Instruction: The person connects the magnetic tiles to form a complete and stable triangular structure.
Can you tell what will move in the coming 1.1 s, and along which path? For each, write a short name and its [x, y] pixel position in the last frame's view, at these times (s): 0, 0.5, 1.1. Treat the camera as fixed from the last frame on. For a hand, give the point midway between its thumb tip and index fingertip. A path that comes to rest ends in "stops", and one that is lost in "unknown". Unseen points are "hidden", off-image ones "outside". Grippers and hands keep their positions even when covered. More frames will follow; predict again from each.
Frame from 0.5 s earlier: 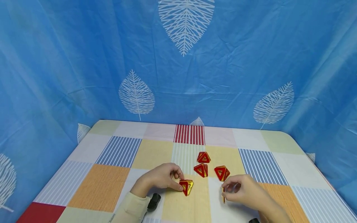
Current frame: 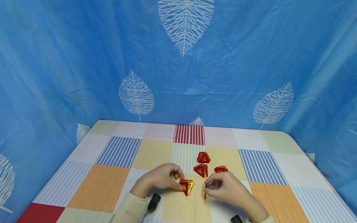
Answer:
yellow and red triangular magnetic tile: [205, 190] [192, 186] [191, 184]
right hand: [205, 191] [194, 186] [191, 185]

